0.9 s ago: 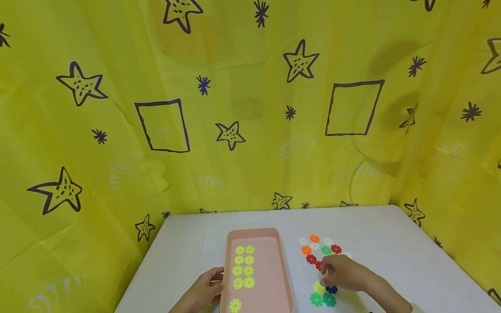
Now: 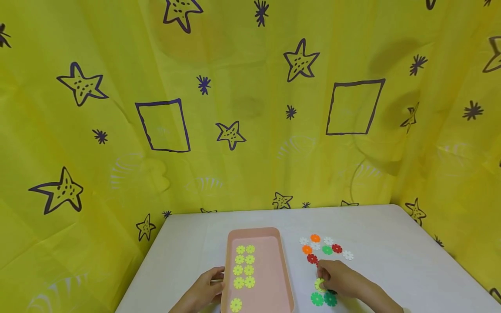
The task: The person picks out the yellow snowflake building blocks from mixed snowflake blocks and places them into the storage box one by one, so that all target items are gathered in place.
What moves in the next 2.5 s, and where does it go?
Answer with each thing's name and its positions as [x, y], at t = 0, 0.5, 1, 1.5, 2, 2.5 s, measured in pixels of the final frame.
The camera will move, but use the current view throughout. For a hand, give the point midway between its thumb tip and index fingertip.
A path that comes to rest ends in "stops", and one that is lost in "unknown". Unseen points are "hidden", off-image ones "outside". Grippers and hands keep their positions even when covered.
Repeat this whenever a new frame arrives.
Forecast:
yellow snowflake block: [320, 284] [312, 278] [304, 271] [264, 271] [249, 292] [250, 298]

